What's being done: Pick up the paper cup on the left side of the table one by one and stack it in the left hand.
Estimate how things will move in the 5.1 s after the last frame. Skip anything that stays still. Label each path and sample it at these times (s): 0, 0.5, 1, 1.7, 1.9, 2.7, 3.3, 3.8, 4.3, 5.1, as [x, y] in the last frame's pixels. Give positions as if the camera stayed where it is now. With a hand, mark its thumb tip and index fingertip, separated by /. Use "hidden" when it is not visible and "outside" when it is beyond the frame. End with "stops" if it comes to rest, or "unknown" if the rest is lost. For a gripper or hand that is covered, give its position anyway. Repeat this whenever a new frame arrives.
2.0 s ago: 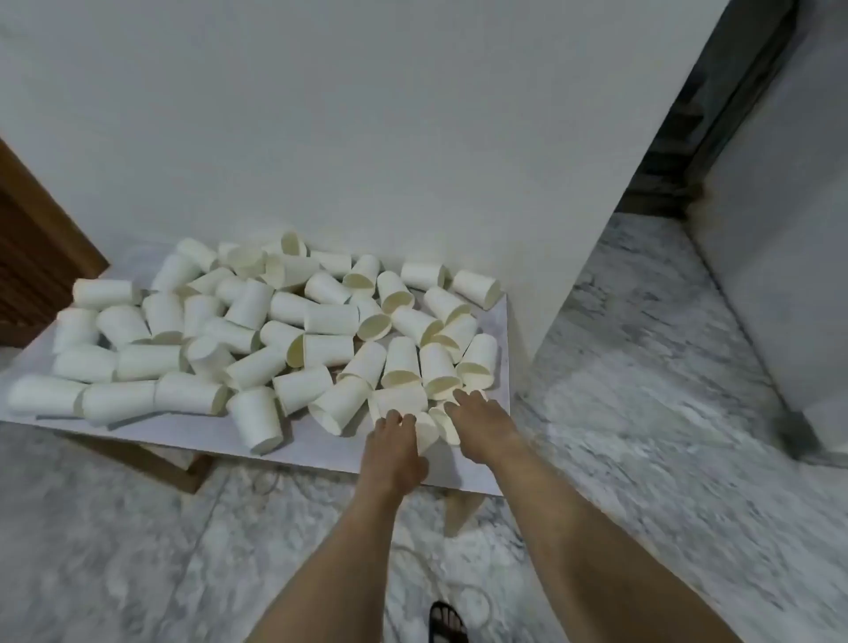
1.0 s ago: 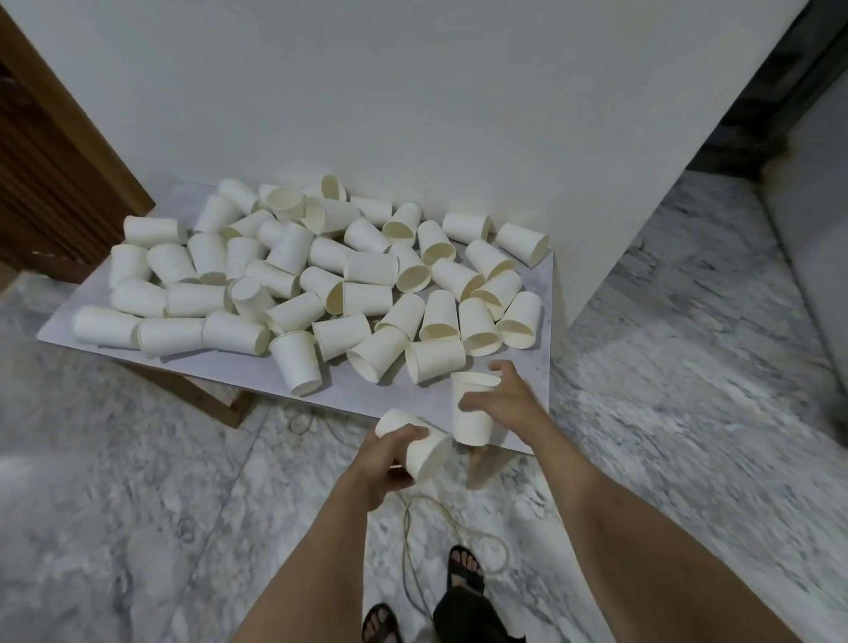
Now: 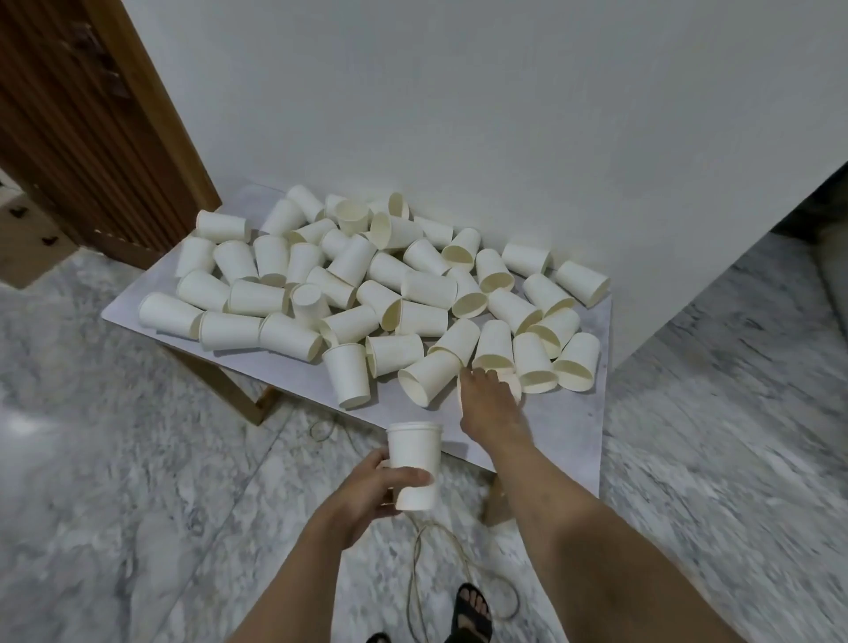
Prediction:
white paper cup (base of nested stack): [415, 465] [413, 486] [387, 455] [360, 460] [355, 466] [312, 442] [296, 449] [264, 429] [261, 410] [228, 405]
white paper cup: [493, 388] [464, 408] hidden hidden hidden hidden hidden hidden hidden hidden
white paper cup: [429, 377] [429, 377] [417, 378] [419, 426] [415, 405] hidden hidden hidden hidden hidden
white paper cup: [395, 353] [395, 353] [395, 353] [395, 353] [395, 353] [399, 381] [404, 375] [282, 407] hidden hidden
white paper cup: [347, 375] [347, 375] [347, 375] [347, 375] [347, 375] [347, 375] [347, 375] [347, 375] [338, 371] [231, 383]
left hand: [430, 480]/[413, 459] [424, 517]/[407, 477] [400, 491]/[386, 447] [377, 497]/[357, 461] [366, 504]/[350, 464] [322, 480]/[310, 443] [290, 482]/[295, 445] [256, 462]/[286, 414] [244, 449]/[263, 422] [204, 445]/[242, 396]
right hand: [472, 406]/[467, 372] [453, 401]/[479, 374] [397, 392]/[405, 380] [422, 443]/[410, 397] [392, 404]/[419, 365] [396, 396]/[378, 358] [377, 381]/[396, 338] [232, 389]/[288, 387] [327, 368]/[344, 344] [190, 374]/[247, 361]

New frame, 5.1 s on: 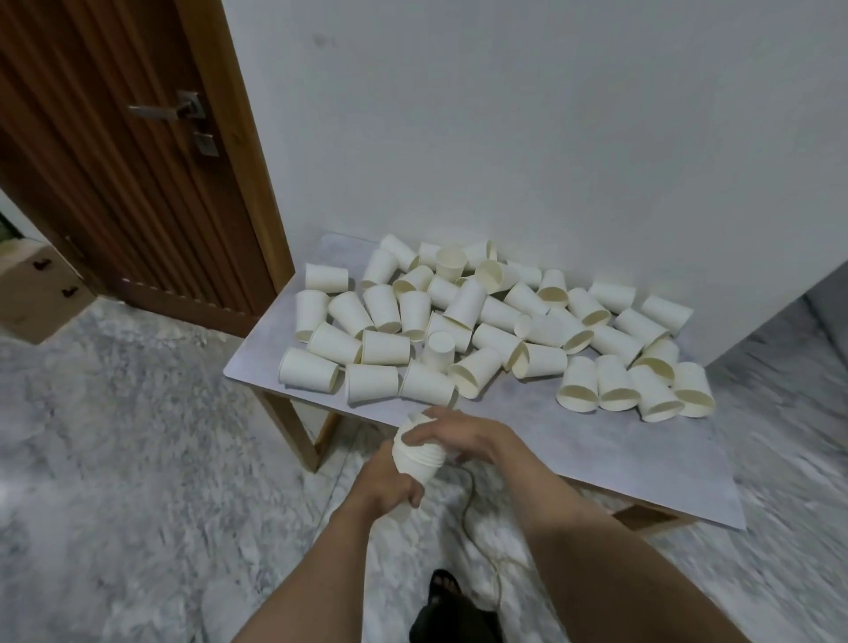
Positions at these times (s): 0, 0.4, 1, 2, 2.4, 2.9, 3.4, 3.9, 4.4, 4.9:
white paper cup (base of nested stack): [417, 457] [383, 444] [369, 441] [292, 437] [302, 427] [290, 435] [258, 419] [238, 403] [236, 405] [228, 388]
white paper cup: [428, 383] [416, 378] [428, 409] hidden hidden hidden hidden hidden hidden hidden
white paper cup: [372, 382] [372, 382] [372, 382] [355, 379] [408, 398] [333, 372] [267, 397] hidden hidden hidden
white paper cup: [309, 370] [309, 370] [309, 370] [309, 370] [309, 370] [309, 370] [309, 370] [295, 371] [298, 364] [240, 369]
left hand: [416, 500]/[418, 448] [385, 485]/[378, 457] [359, 477]/[356, 459] [274, 476]/[280, 443] [278, 460]/[292, 426] [268, 473]/[282, 431] [254, 458]/[266, 418] [232, 440]/[233, 426] [218, 434]/[232, 411] [210, 417]/[236, 397]
right hand: [401, 431]/[420, 412] [407, 383]/[416, 357] [413, 409]/[435, 380] [346, 382]/[345, 362] [382, 426]/[377, 397] [326, 343]/[349, 341] [234, 397]/[268, 381] [301, 371]/[292, 342] [272, 346]/[310, 340] [226, 351]/[252, 366]

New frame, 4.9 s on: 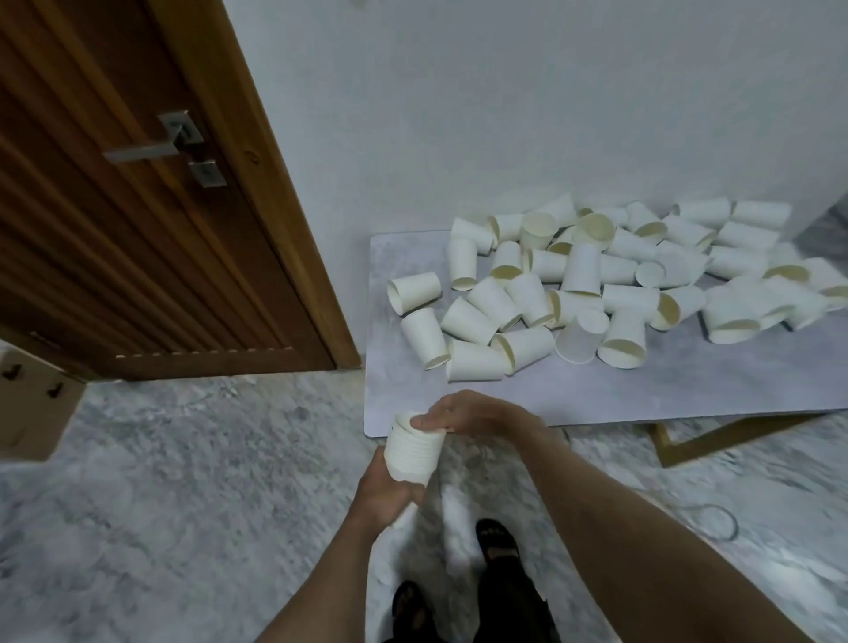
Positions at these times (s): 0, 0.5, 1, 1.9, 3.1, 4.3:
white paper cup (base of nested stack): [412, 455] [404, 445] [411, 450] [361, 377] [333, 311] [367, 299]
left hand: [422, 496]/[418, 460] [410, 484]/[404, 448] [410, 490]/[409, 450] [357, 410]/[359, 381] [324, 336]/[333, 316] [352, 327]/[365, 304]
right hand: [414, 420]/[430, 421] [471, 408]/[467, 368] [450, 373]/[474, 339] [400, 327]/[416, 307] [390, 277]/[391, 257] [408, 267]/[421, 275]

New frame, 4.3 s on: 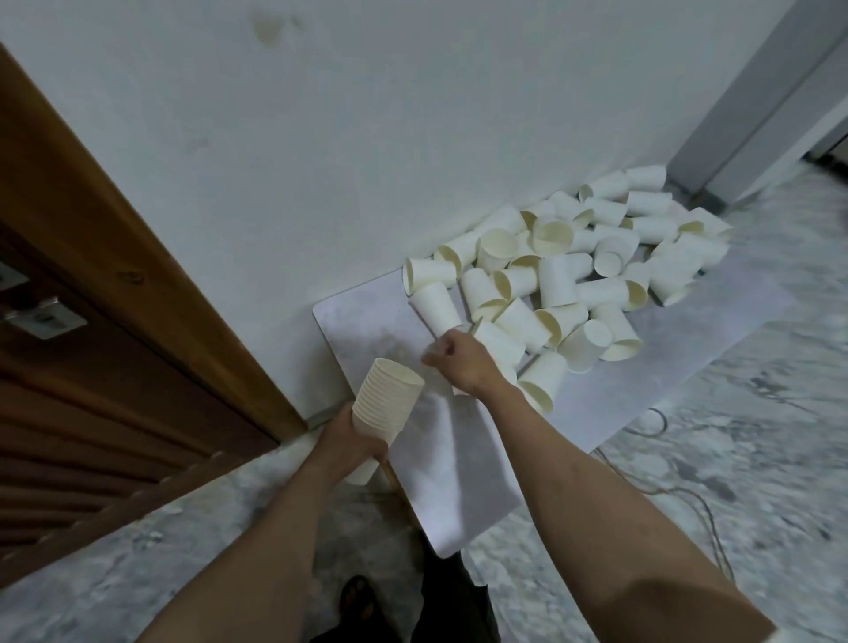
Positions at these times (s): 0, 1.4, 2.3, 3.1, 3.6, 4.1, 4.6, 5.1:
white paper cup (base of nested stack): [383, 408] [449, 438] [470, 419] [499, 446] [546, 421] [545, 424] [535, 445] [543, 445]
white paper cup: [480, 377] [465, 405] hidden hidden hidden hidden hidden hidden
white paper cup: [542, 381] [542, 381] [536, 401] [517, 405] hidden hidden hidden hidden
white paper cup: [584, 345] [584, 345] [584, 345] [584, 345] [582, 349] [569, 401] [563, 415] [530, 342]
left hand: [389, 454]/[378, 412] [447, 489]/[436, 442] [479, 465]/[455, 421] [507, 506]/[478, 455] [565, 470]/[535, 434] [576, 470]/[539, 442] [570, 492]/[525, 458] [579, 492]/[530, 456]
right hand: [422, 354]/[436, 356] [463, 389]/[473, 388] [553, 422]/[518, 391] [524, 421]/[519, 391] [590, 348]/[594, 318] [592, 397]/[575, 371] [582, 427]/[561, 393] [553, 357]/[542, 324]

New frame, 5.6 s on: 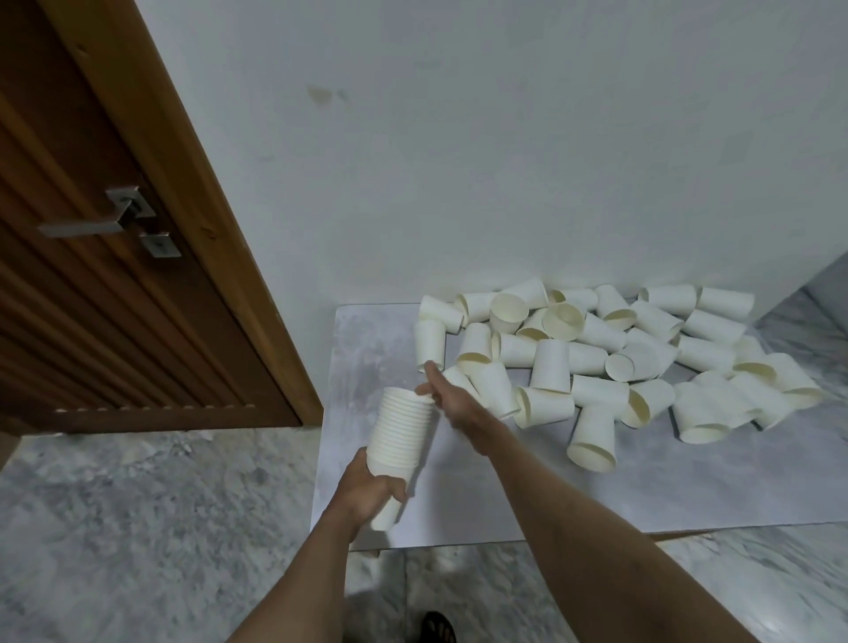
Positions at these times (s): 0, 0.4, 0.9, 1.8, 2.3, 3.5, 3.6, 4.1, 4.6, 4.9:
white paper cup (base of nested stack): [398, 443] [358, 422] [356, 413] [353, 361] [354, 379] [388, 379] [385, 382] [367, 390] [363, 376] [360, 364]
white paper cup: [458, 383] [447, 384] [432, 389] hidden hidden hidden hidden hidden hidden hidden
white paper cup: [494, 387] [494, 387] [494, 387] [494, 387] [494, 387] [494, 393] [487, 392] [454, 364] [410, 352] hidden
left hand: [402, 495]/[403, 465] [350, 469]/[356, 443] [330, 450]/[344, 424] [334, 394]/[343, 382] [328, 415]/[336, 389] [358, 413]/[372, 387] [356, 419]/[368, 388] [336, 428]/[348, 399] [327, 418]/[341, 383] [328, 403]/[337, 369]
right hand: [425, 362]/[413, 395] [432, 394]/[442, 370] [423, 375]/[461, 370] [409, 332]/[417, 317] [423, 321]/[431, 336] [472, 371]/[474, 357] [472, 375]/[475, 369] [457, 371]/[460, 368] [424, 354]/[412, 343] [406, 325]/[407, 321]

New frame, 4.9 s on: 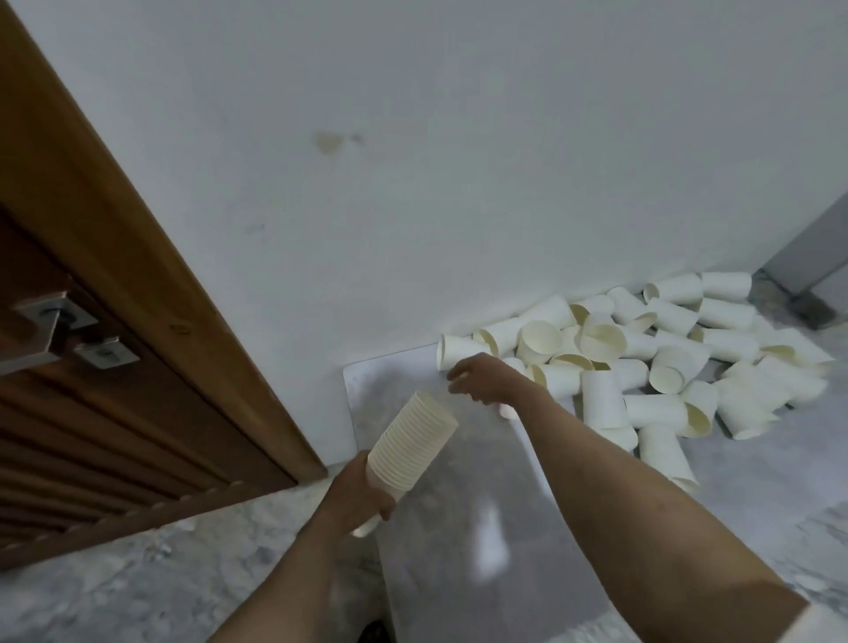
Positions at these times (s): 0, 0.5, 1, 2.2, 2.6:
white paper cup (base of nested stack): [409, 448] [395, 435] [386, 451] [408, 447] [412, 462]
white paper cup: [461, 351] [452, 354] [420, 371] hidden hidden
white paper cup: [514, 369] [514, 369] [514, 369] [503, 394] [480, 377]
left hand: [386, 507]/[385, 461] [390, 484]/[379, 452] [372, 516]/[375, 488] [394, 512]/[384, 468] [389, 533]/[380, 483]
right hand: [455, 391]/[449, 382] [451, 362]/[439, 337] [417, 350]/[428, 336] [510, 400]/[495, 382] [520, 369]/[507, 374]

